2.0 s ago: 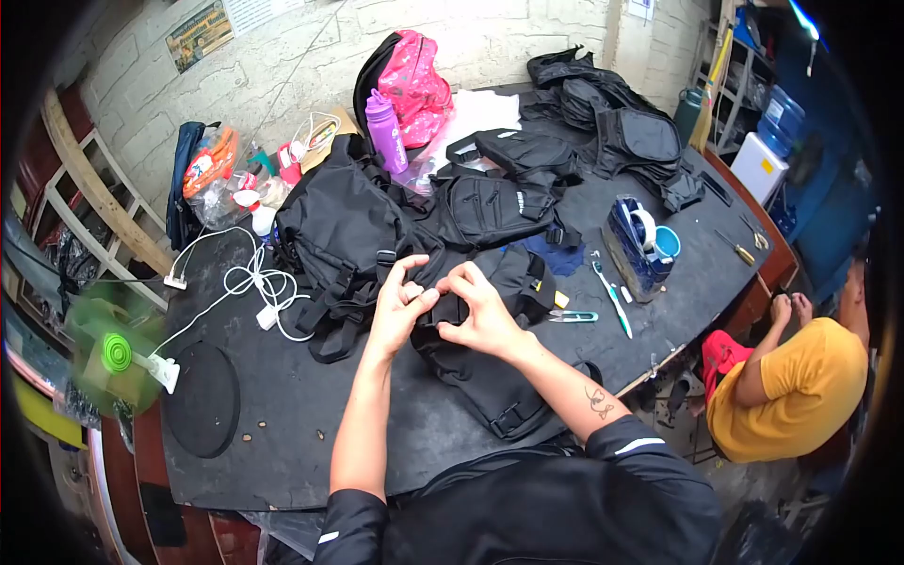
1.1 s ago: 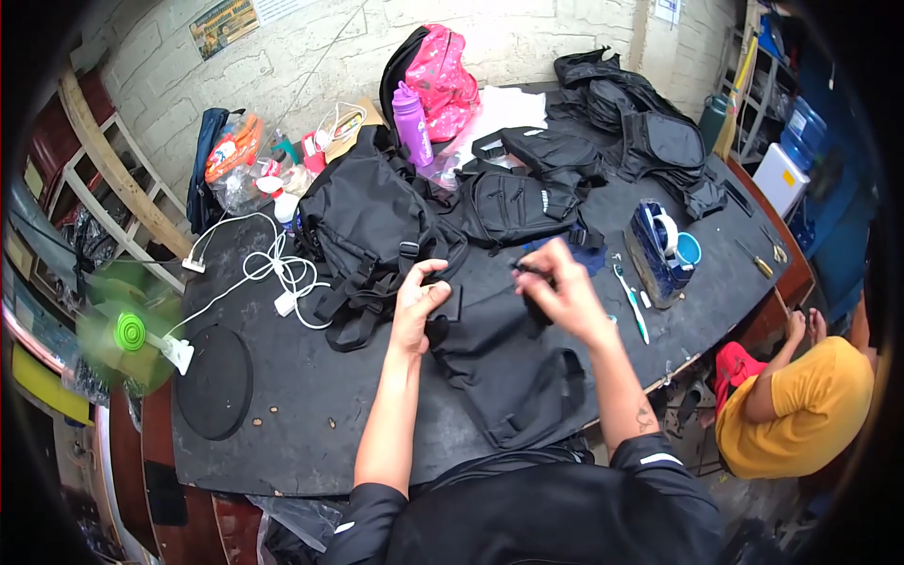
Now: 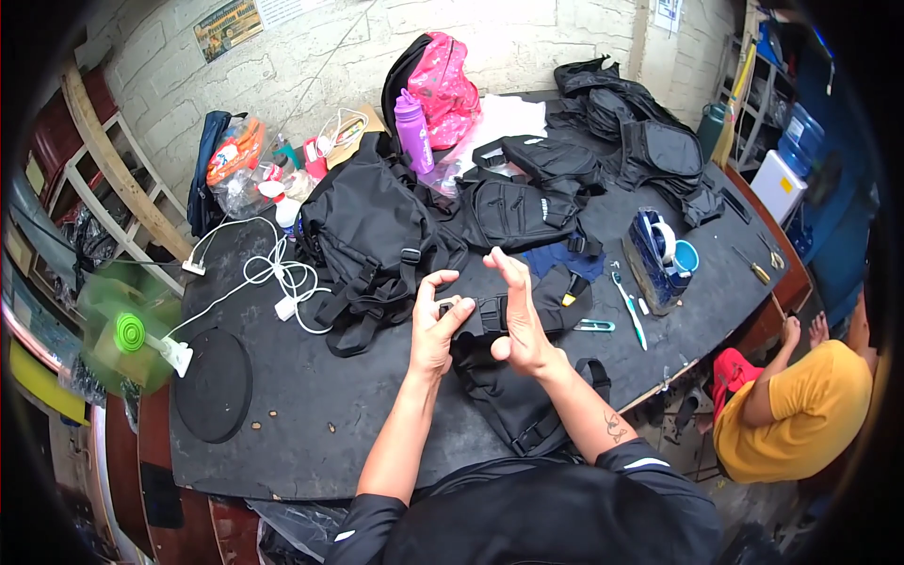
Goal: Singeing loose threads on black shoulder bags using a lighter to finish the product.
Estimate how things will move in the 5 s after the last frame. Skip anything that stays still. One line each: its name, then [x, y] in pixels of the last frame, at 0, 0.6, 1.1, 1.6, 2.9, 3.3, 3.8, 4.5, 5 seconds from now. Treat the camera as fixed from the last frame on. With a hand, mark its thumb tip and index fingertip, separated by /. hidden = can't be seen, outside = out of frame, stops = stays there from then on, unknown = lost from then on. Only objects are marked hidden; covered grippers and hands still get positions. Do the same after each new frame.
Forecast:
plain black shoulder bag with buckled straps: [511, 381] [514, 379] [494, 372] [494, 380] [494, 376] [496, 380] stops
yellow lighter: [568, 299] [568, 299] [568, 299] hidden [522, 285] [510, 292] stops
left hand: [472, 303]/[454, 274] [496, 321]/[499, 269] [330, 323]/[321, 297] [519, 297]/[509, 251] [466, 242]/[477, 253] [479, 246]/[480, 260] [478, 249]/[479, 260] stops
right hand: [481, 364]/[494, 253] [505, 319]/[486, 250] [571, 274]/[590, 243] [530, 301]/[529, 260] [498, 270]/[507, 271] [493, 287]/[507, 274] stops

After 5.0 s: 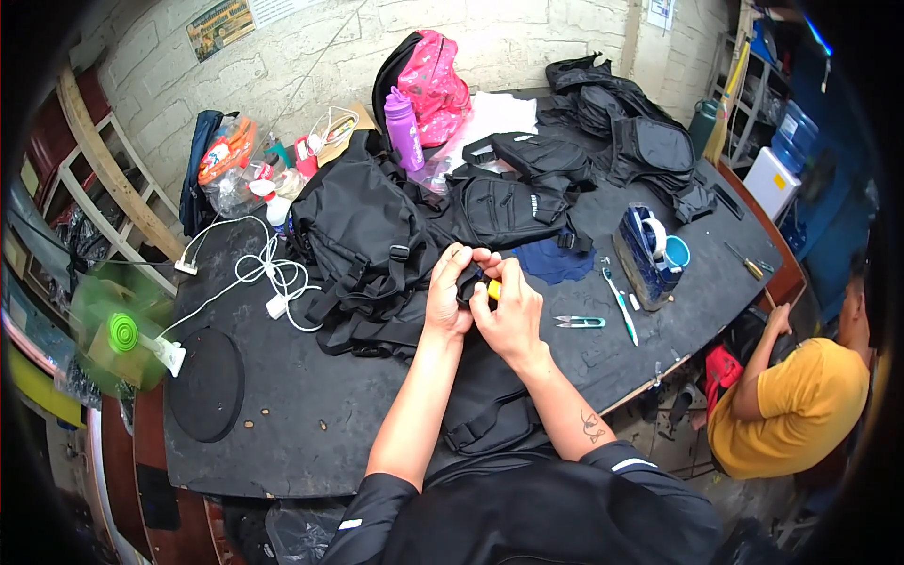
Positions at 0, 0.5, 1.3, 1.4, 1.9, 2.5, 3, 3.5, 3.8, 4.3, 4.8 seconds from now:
plain black shoulder bag with buckled straps: [487, 381] [488, 380] [492, 373] [490, 370] [486, 365] [487, 369] [488, 365] [492, 360] [490, 368] [486, 373] [485, 374]
yellow lighter: [494, 290] [500, 291] [519, 293] [521, 289] [573, 301] [573, 301] [573, 301] [562, 285] [525, 279] [509, 281] [508, 284]
teal thread snips: [581, 322] [581, 322] [581, 322] [581, 322] [569, 322] [494, 268] [575, 247] [615, 302] stops
left hand: [464, 250]/[465, 258] [467, 248]/[472, 257] [490, 259]/[486, 242] [469, 249]/[467, 242] [458, 246]/[466, 254] [461, 251]/[473, 261] [454, 246]/[464, 258] [465, 234]/[477, 252] [473, 237]/[473, 252] stops
right hand: [482, 288]/[495, 273] [480, 282]/[497, 272] [513, 266]/[497, 255] [520, 265]/[508, 250] [566, 332]/[572, 316] [493, 270]/[499, 259] [577, 261]/[583, 261] [563, 280]/[562, 277] [496, 274]/[507, 265] [489, 275]/[495, 255] [489, 278]/[499, 264]

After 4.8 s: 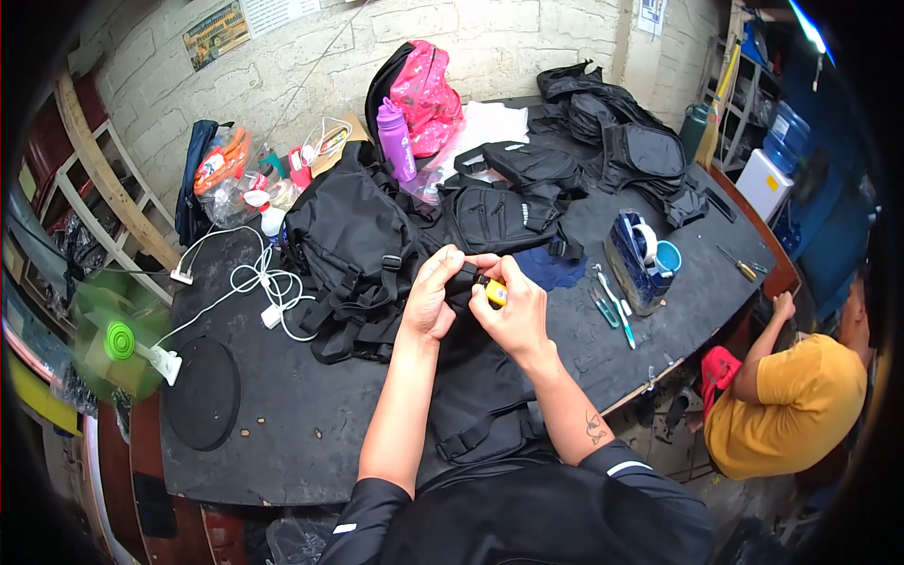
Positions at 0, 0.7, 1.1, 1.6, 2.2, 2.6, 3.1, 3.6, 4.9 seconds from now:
plain black shoulder bag with buckled straps: [477, 381] [477, 382] [477, 381] [476, 384] [476, 380] [481, 375] [484, 378] [485, 383] [460, 323]
yellow lighter: [496, 292] [495, 293] [494, 293] [495, 297] [504, 295] [533, 273] [504, 292] [502, 296] hidden
left hand: [458, 251]/[459, 263] [454, 253]/[457, 264] [457, 255]/[461, 261] [458, 256]/[458, 265] [465, 254]/[465, 268] [496, 270]/[493, 275] [459, 244]/[464, 259] [456, 246]/[463, 262] [485, 386]/[487, 394]
right hand: [480, 287]/[489, 273] [476, 289]/[488, 273] [476, 289]/[484, 269] [474, 292]/[489, 279] [476, 287]/[490, 279] [505, 263]/[510, 254] [480, 283]/[494, 278] [481, 288]/[491, 276] [504, 397]/[493, 380]

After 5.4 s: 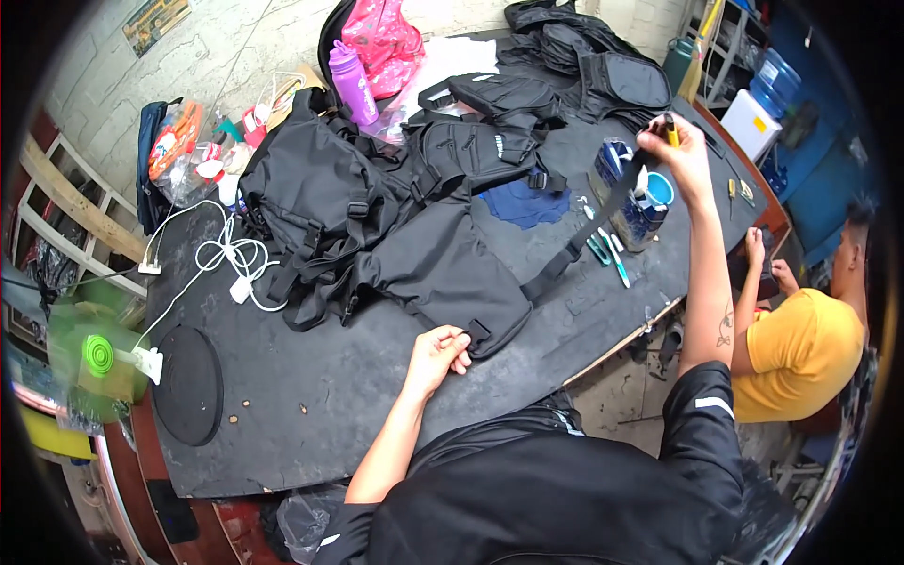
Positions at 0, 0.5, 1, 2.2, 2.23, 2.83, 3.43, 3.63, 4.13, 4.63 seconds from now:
plain black shoulder bag with buckled straps: [445, 271] [451, 273] [444, 265] [444, 264] [443, 263] [458, 256] [454, 258] [451, 256] [449, 269] [315, 145]
yellow lighter: [672, 136] [618, 172] [508, 315] [480, 333] [487, 329] [567, 273] [564, 278] [572, 277] [536, 286] [532, 259]
left hand: [466, 336]/[468, 339] [471, 339]/[470, 326] [482, 339]/[483, 334] [485, 334]/[485, 335] [486, 332]/[486, 332] [441, 360]/[447, 351] [504, 313]/[495, 281] [507, 298]/[505, 271] [434, 289]/[397, 286] [288, 188]/[245, 146]
right hand: [645, 134]/[653, 130] [593, 190]/[594, 166] [506, 339]/[489, 319] [485, 347]/[461, 301] [489, 337]/[467, 293] [530, 289]/[557, 252] [552, 288]/[554, 268] [564, 272]/[557, 254] [513, 290]/[527, 274] [520, 263]/[523, 250]

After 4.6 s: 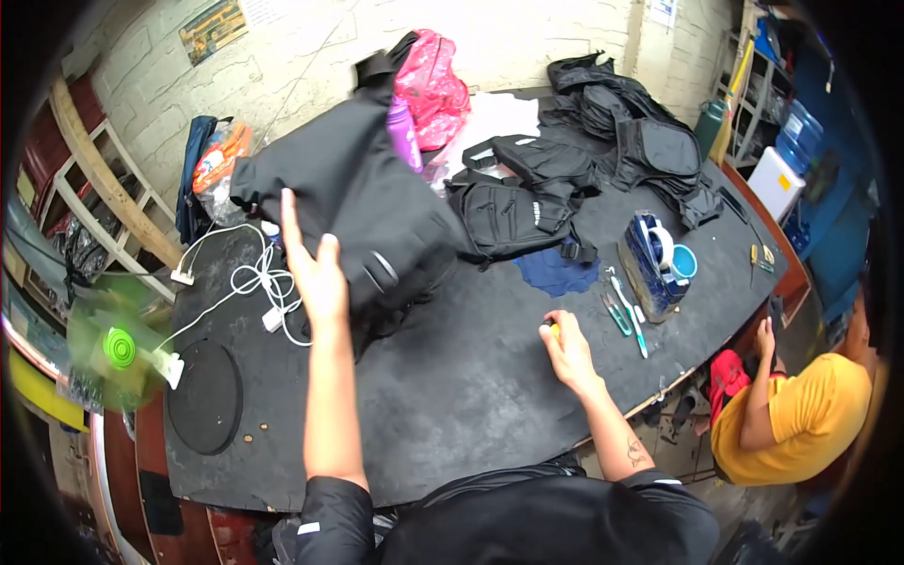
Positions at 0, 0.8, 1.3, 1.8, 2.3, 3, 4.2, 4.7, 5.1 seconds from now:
plain black shoulder bag with buckled straps: [360, 205] [361, 228] [324, 247] stops
black Yamaha shoulder bag with two front zippers: [508, 216] [502, 210] [467, 250] [438, 277] [427, 293] [425, 296] [480, 305] [469, 251] [434, 285]
left hand: [332, 243]/[293, 195] [396, 244]/[381, 217] [360, 252]/[391, 261] [407, 287]/[413, 268] [422, 329]/[421, 296] [416, 329]/[409, 293] [437, 321]/[474, 305] [401, 302]/[424, 279] [415, 332]/[438, 296]
right hand: [542, 331]/[546, 318] [539, 211]/[535, 195] [527, 273]/[507, 263] [533, 279]/[519, 264] [448, 318]/[462, 309] [466, 352]/[482, 345] [495, 332]/[515, 307] [570, 264]/[537, 252] [515, 294]/[481, 294]

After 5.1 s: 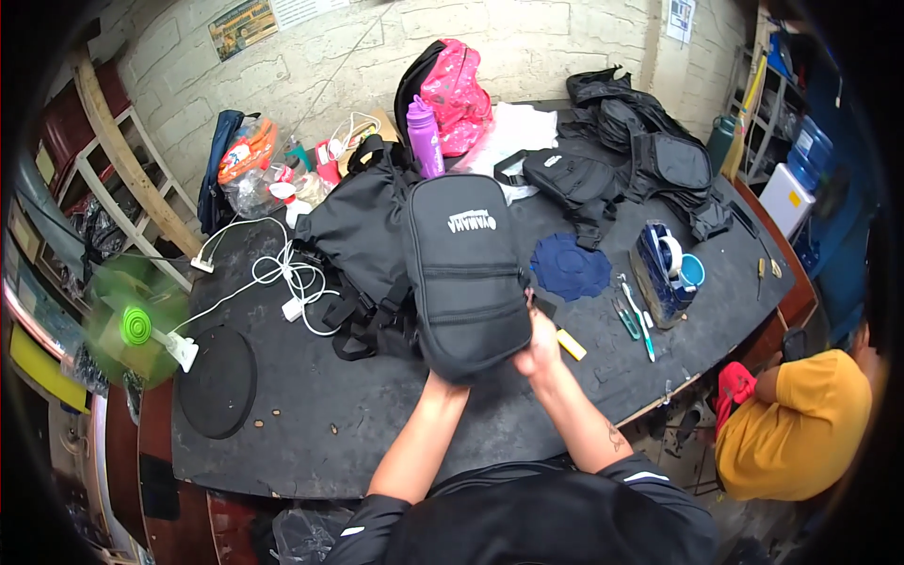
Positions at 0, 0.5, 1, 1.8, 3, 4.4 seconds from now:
black Yamaha shoulder bag with two front zippers: [466, 275] [425, 309] [459, 362] [447, 378] [456, 376] [449, 310]
teal thread snips: [627, 321] [627, 321] [627, 321] [635, 313] [548, 285] [559, 313]
left hand: [445, 318]/[468, 287] [385, 307]/[407, 283] [413, 317]/[437, 296] [408, 344]/[437, 329] [421, 342]/[448, 329] [412, 319]/[437, 295]
right hand: [539, 292]/[507, 290] [509, 351]/[493, 379] [567, 347]/[574, 332] [639, 330]/[641, 326] [517, 317]/[546, 289] [518, 309]/[525, 306]

